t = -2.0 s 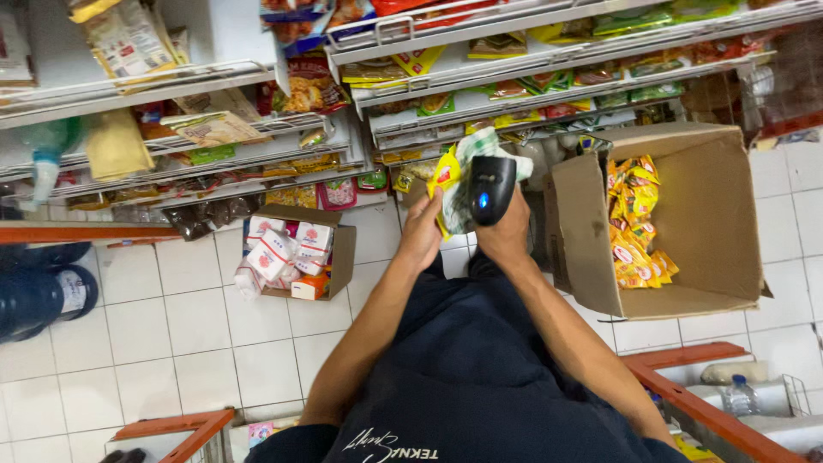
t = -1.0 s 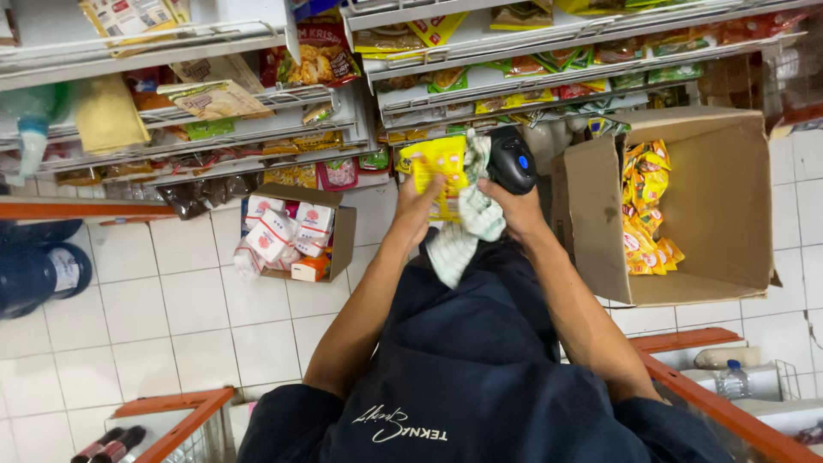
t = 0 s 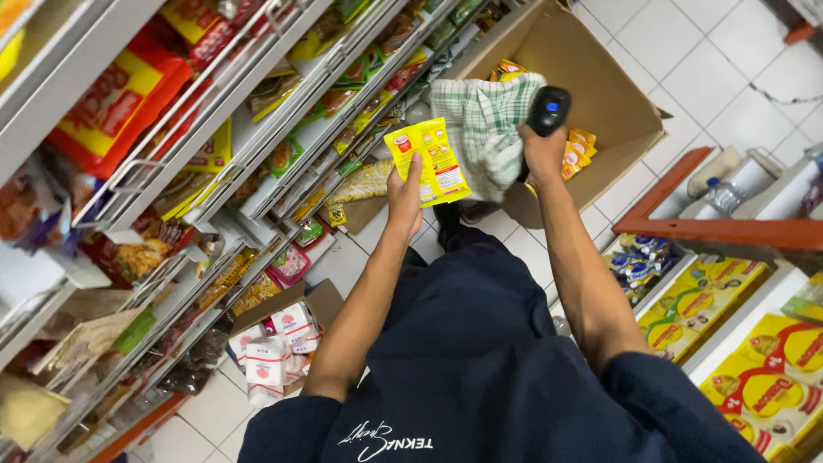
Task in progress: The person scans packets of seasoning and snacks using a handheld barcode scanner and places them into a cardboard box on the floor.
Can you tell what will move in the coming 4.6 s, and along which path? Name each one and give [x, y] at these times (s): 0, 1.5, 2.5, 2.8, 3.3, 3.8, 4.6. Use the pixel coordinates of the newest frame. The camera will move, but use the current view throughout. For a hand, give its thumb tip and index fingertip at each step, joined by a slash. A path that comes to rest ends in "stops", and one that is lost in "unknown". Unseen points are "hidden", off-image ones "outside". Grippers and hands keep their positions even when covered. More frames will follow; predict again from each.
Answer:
black handheld barcode scanner: [548, 112] [377, 175] [340, 205] [350, 157] [337, 51] outside outside
green and white checked cloth: [486, 126] [438, 158] stops
yellow-orange Sasa seasoning packet: [428, 162] [303, 179] [273, 189] [291, 135] [253, 58] outside outside
left hand: [416, 157]/[423, 150] [326, 216]/[308, 190] [307, 239]/[280, 207] [328, 248]/[272, 192] [228, 166]/[212, 146] [139, 132]/[43, 77] outside
right hand: [519, 126]/[531, 120] [361, 205]/[369, 205] [323, 232]/[329, 207] [309, 194]/[309, 150] [298, 116]/[290, 42] [231, 25]/outside outside

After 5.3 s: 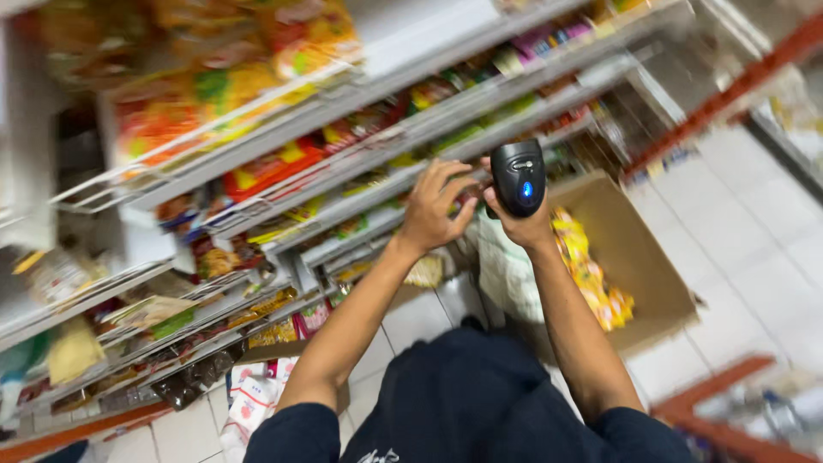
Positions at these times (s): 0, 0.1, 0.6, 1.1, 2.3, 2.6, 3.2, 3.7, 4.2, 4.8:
black handheld barcode scanner: [518, 177] [544, 208] [586, 289] [508, 294] [545, 279] [551, 240] [531, 216] [514, 216] [507, 224] [492, 217]
yellow Sasa packet with dark red label: hidden hidden hidden hidden hidden hidden [485, 230] [471, 231] [459, 238] [436, 230]
left hand: [475, 201]/[473, 180] [503, 233]/[505, 211] [525, 287]/[517, 281] [514, 288]/[506, 286] [519, 287]/[515, 271] [526, 261]/[526, 247] [474, 228]/[482, 223] [471, 234]/[462, 225] [439, 231]/[455, 228] [449, 264]/[440, 240]
right hand: [486, 191]/[492, 166] [515, 219]/[523, 203] [566, 292]/[568, 292] [499, 303]/[505, 295] [534, 295]/[537, 288] [541, 263]/[547, 235] [504, 238]/[514, 217] [489, 232]/[490, 223] [485, 250]/[488, 233] [472, 245]/[476, 226]

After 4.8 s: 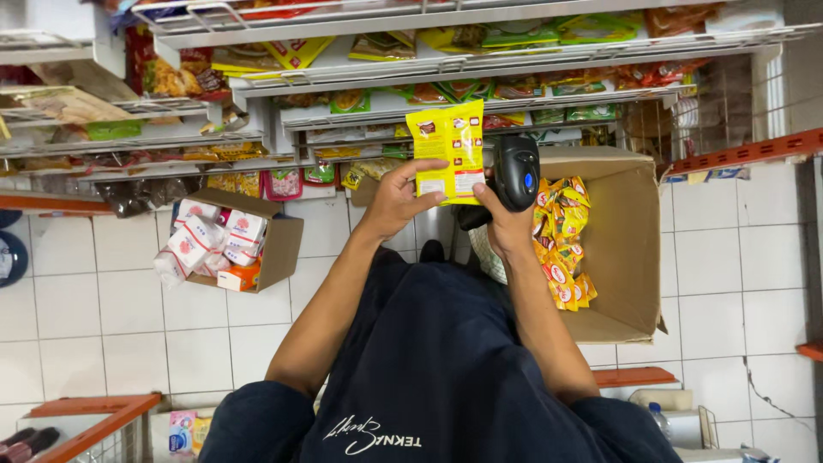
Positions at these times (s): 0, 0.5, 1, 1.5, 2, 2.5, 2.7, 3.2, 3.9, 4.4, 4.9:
black handheld barcode scanner: [516, 171] [445, 178] [355, 206] [375, 171] [360, 191] [365, 196] [366, 197] [367, 196] [370, 201] [413, 140] outside
yellow Sasa packet with dark red label: [447, 152] [385, 135] [341, 120] [343, 122] [348, 91] [359, 89] [364, 92] [367, 92] [369, 95] [384, 59] outside
left hand: [440, 197]/[445, 166] [380, 191]/[374, 141] [340, 176]/[326, 123] [333, 181]/[325, 131] [342, 155]/[320, 91] [347, 155]/[334, 95] [339, 150]/[338, 95] [342, 153]/[346, 92] [319, 128]/[346, 98] [339, 172]/[339, 108] outside
right hand: [476, 190]/[493, 171] [415, 199]/[424, 195] [333, 231]/[343, 230] [341, 191]/[354, 182] [333, 214]/[343, 211] [338, 221]/[348, 219] [339, 221]/[350, 220] [343, 218]/[356, 221] [346, 224]/[362, 227] [366, 152]/[400, 113] outside

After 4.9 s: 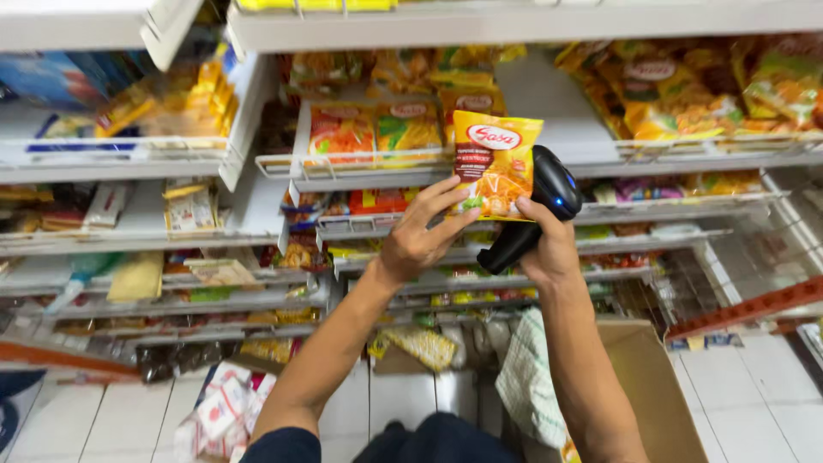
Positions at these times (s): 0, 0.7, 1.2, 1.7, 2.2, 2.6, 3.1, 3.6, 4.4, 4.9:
black handheld barcode scanner: [550, 186] [526, 156] [524, 162] [575, 330] [605, 454] [551, 434] [526, 438] [533, 441] [650, 433] [638, 409]
yellow Sasa packet with dark red label: [494, 166] [473, 118] [488, 124] stops
orange-red Sasa seasoning packet: hidden hidden hidden hidden hidden hidden hidden hidden [603, 410] [574, 390]
left hand: [462, 225]/[476, 211] [471, 157]/[462, 146] [481, 153]/[468, 142] [529, 315]/[534, 305] [565, 412]/[561, 405] [572, 429]/[562, 425] [569, 431]/[557, 423] [573, 429]/[562, 420] [586, 413]/[580, 405] [550, 367]/[560, 371]
right hand: [523, 205]/[520, 181] [490, 169]/[515, 153] [496, 170]/[527, 146] [545, 321]/[564, 310] [585, 437]/[587, 444] [541, 445]/[547, 441] [516, 447]/[521, 451] [522, 445]/[527, 444] [642, 433]/[626, 430] [616, 415]/[621, 397]

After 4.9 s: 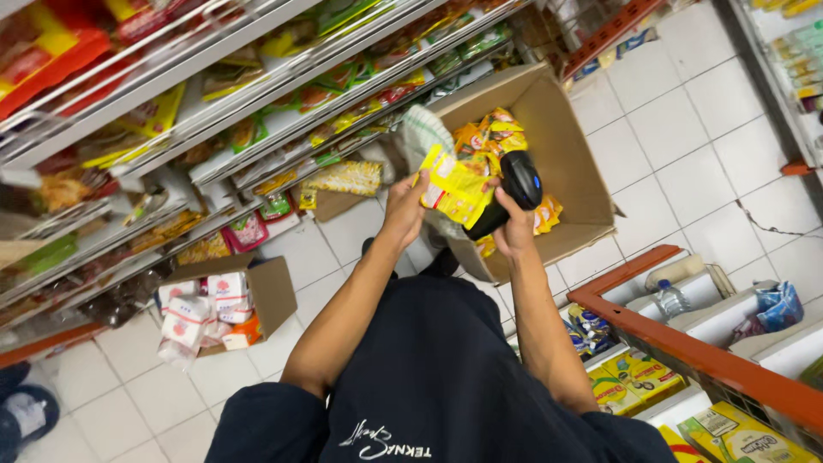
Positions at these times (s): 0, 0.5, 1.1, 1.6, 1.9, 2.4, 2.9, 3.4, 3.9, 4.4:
black handheld barcode scanner: [519, 180] [422, 177] [330, 224] [316, 226] [323, 215] [352, 164] [329, 160] [199, 143] outside outside
orange-red Sasa seasoning packet: [455, 186] [366, 202] [312, 181] [309, 180] [309, 180] [305, 190] [292, 195] [61, 131] outside outside
left hand: [426, 173]/[441, 169] [327, 186]/[338, 178] [279, 177]/[293, 172] [278, 176]/[293, 171] [276, 174]/[291, 170] [314, 235]/[314, 224] [253, 196]/[237, 171] [9, 230]/outside outside outside
right hand: [498, 196]/[504, 173] [397, 197]/[402, 177] [338, 251]/[338, 230] [327, 247]/[324, 229] [322, 246]/[321, 219] [320, 181]/[330, 163] [302, 194]/[307, 162] [165, 185]/[165, 159] outside outside

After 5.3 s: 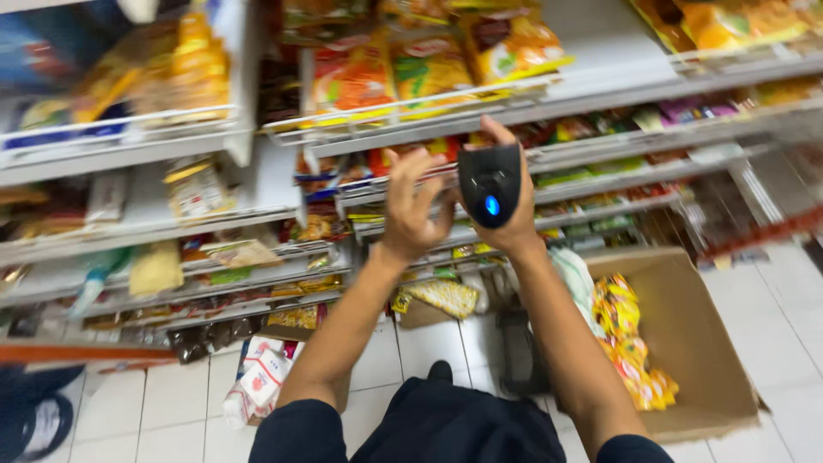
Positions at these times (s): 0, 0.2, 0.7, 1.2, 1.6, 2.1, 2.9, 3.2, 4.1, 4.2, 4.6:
black handheld barcode scanner: [490, 184] [571, 261] [645, 394] [574, 366] [570, 372] [584, 377] [662, 384] [648, 369] [561, 315] [538, 316] [480, 333]
yellow Sasa seasoning packet: hidden hidden hidden hidden hidden hidden [604, 358] [575, 340] [486, 296] [469, 289] [461, 301]
left hand: [452, 195]/[450, 178] [528, 272]/[534, 256] [588, 369]/[591, 365] [581, 360]/[572, 356] [583, 361]/[575, 358] [591, 367]/[587, 358] [598, 359]/[596, 352] [567, 327]/[567, 319] [465, 282]/[469, 298] [452, 285]/[457, 296] [447, 295]/[454, 296]
right hand: [456, 188]/[490, 125] [537, 257]/[566, 231] [622, 386]/[622, 387] [562, 372]/[564, 370] [554, 373]/[552, 374] [574, 383]/[571, 379] [632, 384]/[641, 371] [615, 367]/[626, 361] [533, 318]/[546, 310] [511, 325]/[519, 318] [478, 350]/[475, 329]

